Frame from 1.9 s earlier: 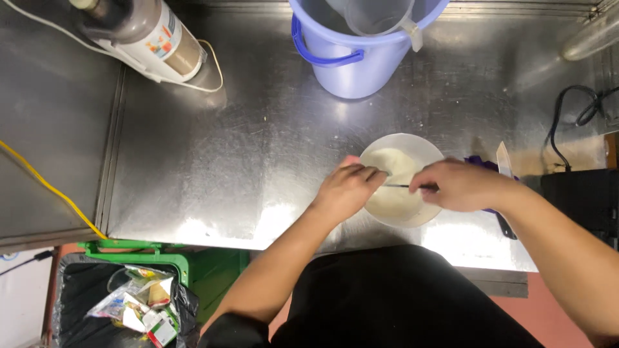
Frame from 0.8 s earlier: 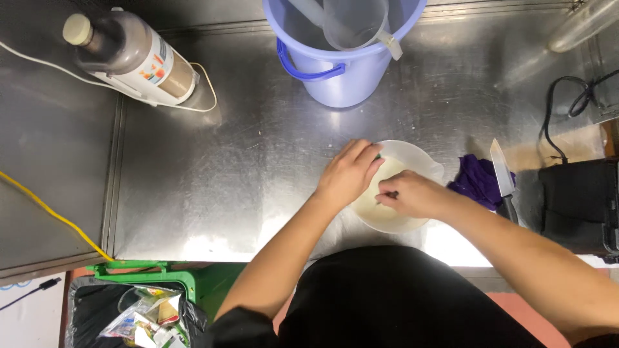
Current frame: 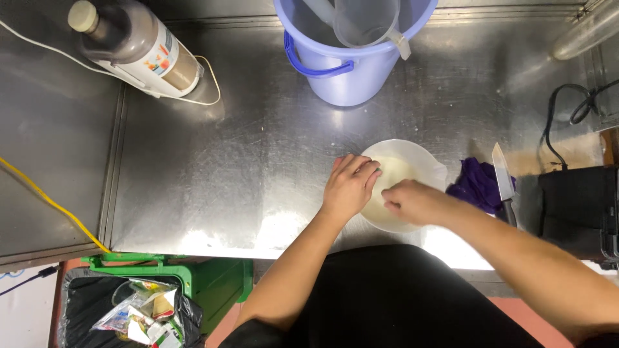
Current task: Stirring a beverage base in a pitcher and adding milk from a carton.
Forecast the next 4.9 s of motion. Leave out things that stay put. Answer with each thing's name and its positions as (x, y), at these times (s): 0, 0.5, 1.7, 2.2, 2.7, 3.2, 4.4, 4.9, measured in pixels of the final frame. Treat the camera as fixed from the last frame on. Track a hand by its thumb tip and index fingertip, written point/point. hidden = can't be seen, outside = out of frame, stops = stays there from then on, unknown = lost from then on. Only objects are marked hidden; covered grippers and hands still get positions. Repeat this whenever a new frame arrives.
long thin metal spoon: (403, 189) (410, 184) (402, 198) (394, 186) (404, 178) (387, 187) (381, 199) (386, 197)
green-handled utensil: (381, 167) (378, 172) (377, 178) (377, 178) (377, 178) (376, 179) (378, 166) (372, 163)
left hand: (379, 173)/(378, 166) (377, 173)/(376, 167) (376, 172)/(374, 165) (375, 172)/(375, 165) (375, 172)/(374, 166) (374, 172)/(373, 166) (379, 170)/(379, 155) (376, 167)/(374, 150)
right hand: (387, 205)/(397, 206) (402, 190)/(414, 193) (394, 203)/(406, 207) (392, 183)/(400, 191) (416, 166)/(419, 176) (382, 184)/(389, 192) (374, 201)/(379, 203) (380, 204)/(387, 207)

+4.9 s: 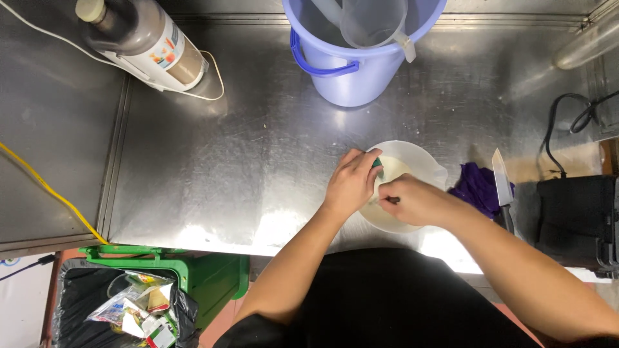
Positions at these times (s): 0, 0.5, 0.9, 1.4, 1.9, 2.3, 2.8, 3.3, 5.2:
long thin metal spoon: (389, 199) (390, 192) (378, 194) (391, 190) (376, 195) (381, 195) (383, 199) (375, 194) hidden
green-handled utensil: (376, 164) (377, 164) (374, 164) (374, 159) (374, 161) (373, 162) (370, 163) (366, 159) (359, 160)
right hand: (382, 205)/(389, 208) (386, 195)/(394, 199) (375, 198)/(381, 201) (384, 195)/(388, 201) (371, 201)/(375, 204) (374, 198)/(380, 203) (380, 202)/(386, 204) (371, 197)/(372, 197) unknown

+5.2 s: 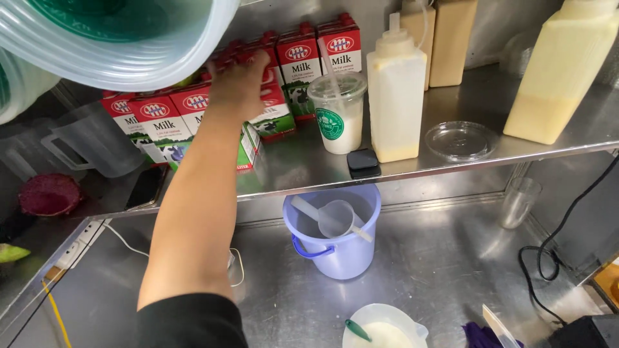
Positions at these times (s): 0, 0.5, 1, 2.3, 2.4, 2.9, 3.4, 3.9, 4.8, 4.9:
red, white and green milk carton: (268, 97) (275, 192) outside outside outside outside outside outside outside outside
left hand: (254, 102)/(261, 62) (280, 191)/(208, 128) outside outside outside outside outside outside outside outside

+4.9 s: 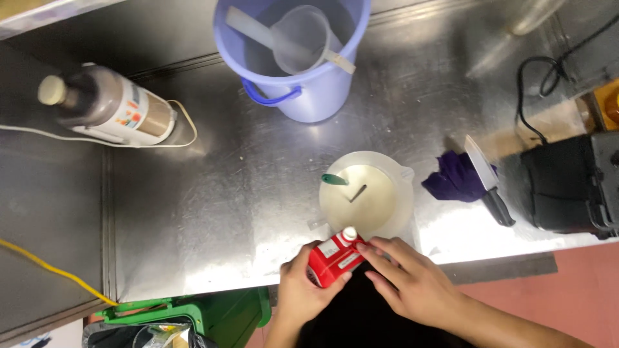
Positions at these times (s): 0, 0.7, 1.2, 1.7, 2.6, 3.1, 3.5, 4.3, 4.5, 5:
long thin metal spoon: (358, 193) (361, 191) (372, 182) (374, 184) (362, 190) (364, 188) (366, 186) (370, 194) (367, 199) (364, 199)
red, white and green milk carton: (335, 259) (319, 256) (306, 268) (310, 251) (315, 247) stops
left hand: (348, 272)/(327, 246) (335, 264)/(313, 241) (341, 249)/(319, 225) (345, 222)/(334, 216) (345, 216)/(340, 220) (345, 213)/(339, 220) (343, 213)/(339, 222) (347, 209)/(342, 215) stops
right hand: (370, 278)/(360, 249) (365, 193)/(358, 175) (374, 181)/(375, 176) (373, 191)/(375, 186) (361, 191)/(364, 190) (363, 197)/(363, 199) (366, 189)/(369, 187) (371, 192)/(374, 191) (368, 199)/(370, 199) (368, 206)/(367, 205)

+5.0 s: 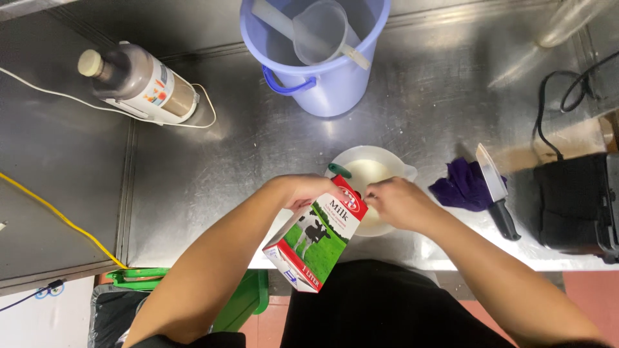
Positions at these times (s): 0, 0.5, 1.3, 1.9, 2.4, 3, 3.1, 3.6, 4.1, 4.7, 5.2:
long thin metal spoon: (368, 196) hidden hidden hidden hidden (369, 186) (368, 182) (365, 192) (365, 194) (368, 203) (363, 197)
right hand: (370, 200)/(369, 200) (368, 202)/(366, 202) (369, 200)/(372, 200) (366, 210)/(371, 210) (372, 207)/(374, 209) (368, 191)/(373, 192) (365, 181)/(371, 179) (366, 186)/(366, 184) (364, 196)/(365, 196) (369, 203)/(372, 203) (364, 198)/(367, 199)

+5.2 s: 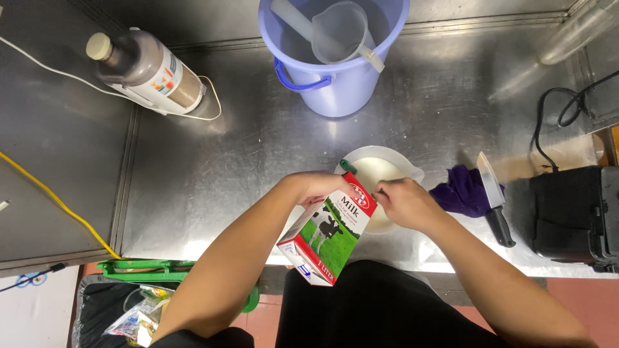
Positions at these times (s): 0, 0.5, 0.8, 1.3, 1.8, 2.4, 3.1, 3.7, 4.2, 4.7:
right hand: (376, 196)/(379, 197) (387, 192)/(391, 190) (381, 205)/(384, 205) (382, 202)/(389, 201) (382, 184)/(386, 183) (383, 189)/(387, 189) (384, 198)/(384, 194) (389, 193)/(390, 189) (376, 204)/(374, 203) (376, 201)/(374, 203)

